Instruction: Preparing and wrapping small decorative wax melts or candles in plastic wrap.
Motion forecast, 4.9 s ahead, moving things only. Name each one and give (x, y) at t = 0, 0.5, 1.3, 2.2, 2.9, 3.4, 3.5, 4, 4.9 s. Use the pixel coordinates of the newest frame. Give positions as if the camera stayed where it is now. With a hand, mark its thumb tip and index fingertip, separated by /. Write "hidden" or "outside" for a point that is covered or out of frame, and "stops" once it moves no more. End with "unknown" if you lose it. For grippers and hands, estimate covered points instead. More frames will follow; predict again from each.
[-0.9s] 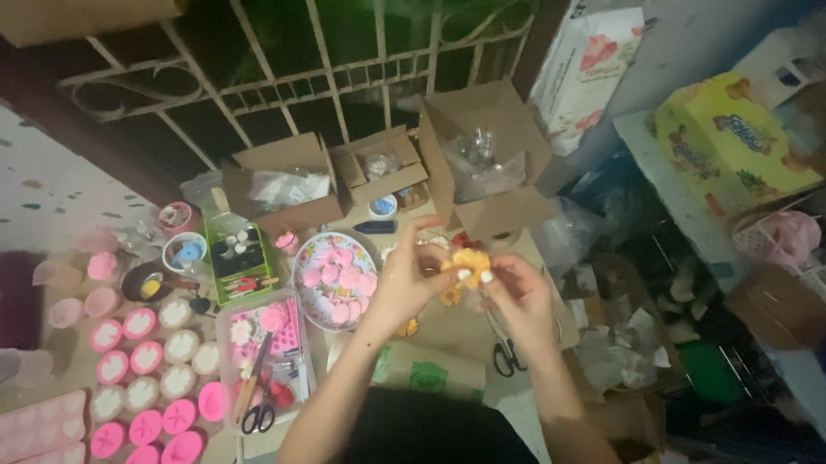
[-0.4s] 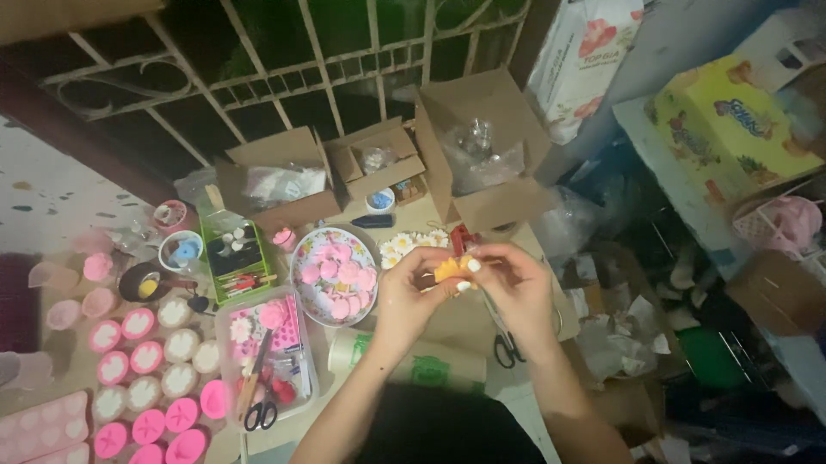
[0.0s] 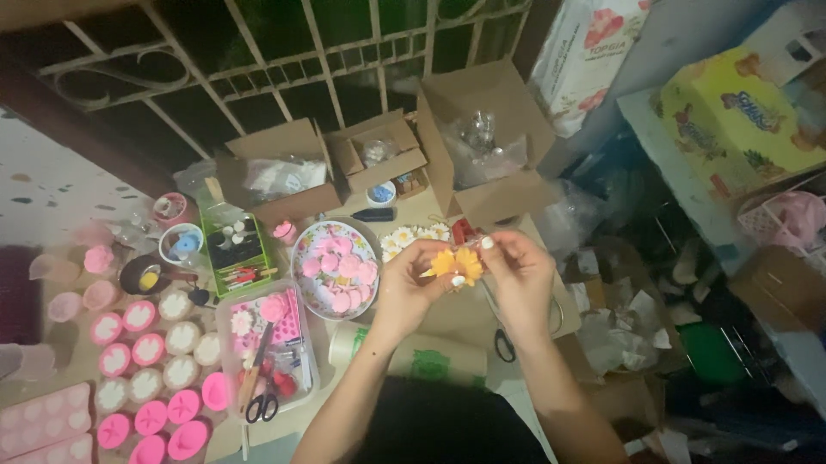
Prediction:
orange wax sunflower: (457, 266) (459, 272) (446, 267) (503, 268) (509, 262) stops
plastic wrap roll with green print: (410, 358) (410, 358) (410, 358) (410, 358) (399, 347) (377, 356) (378, 359) (367, 361) (370, 374)
left hand: (457, 277)/(449, 249) (456, 282)/(461, 254) (452, 273)/(453, 247) (363, 351)/(363, 348) (308, 350)/(304, 341) (384, 366)/(378, 349) (381, 362)/(377, 354) (375, 352)/(371, 347) (385, 350)/(383, 345)
right hand: (484, 243)/(481, 240) (471, 263)/(456, 259) (455, 296)/(459, 271) (496, 270)/(512, 267) (483, 346)/(484, 360) (473, 362)/(469, 364) (474, 363)/(473, 362) (412, 357)/(409, 335) (393, 345)/(389, 341)

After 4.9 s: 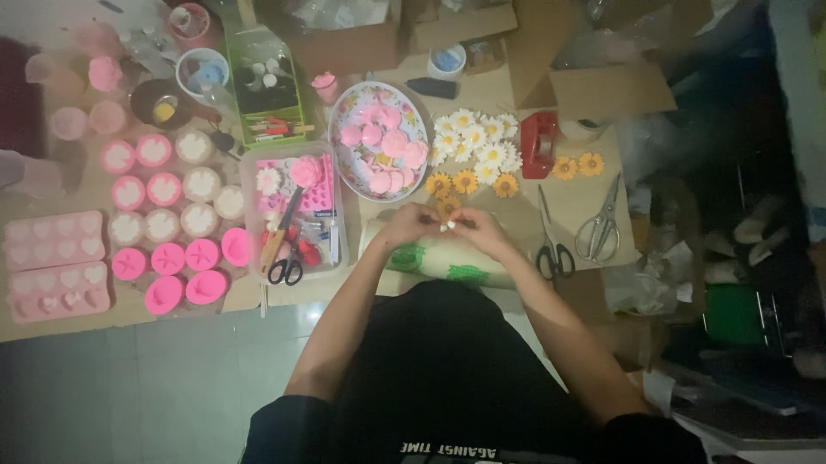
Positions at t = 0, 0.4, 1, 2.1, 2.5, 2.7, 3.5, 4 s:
long black-handled scissors: (550, 241) (550, 241) (550, 241) (543, 247) (502, 244) (499, 241) (549, 238) (544, 244)
left hand: (443, 232)/(441, 225) (436, 223)/(441, 216) (425, 239)/(423, 236) (430, 217)/(434, 210) (434, 216)/(440, 210) (435, 215)/(441, 208) (446, 203)/(448, 202) (448, 209)/(450, 210)
right hand: (452, 228)/(448, 224) (456, 236)/(454, 229) (455, 259)/(450, 256) (554, 280)/(557, 264) (533, 270)/(533, 236) (526, 267)/(527, 241) (541, 266)/(557, 270) (462, 223)/(464, 195)

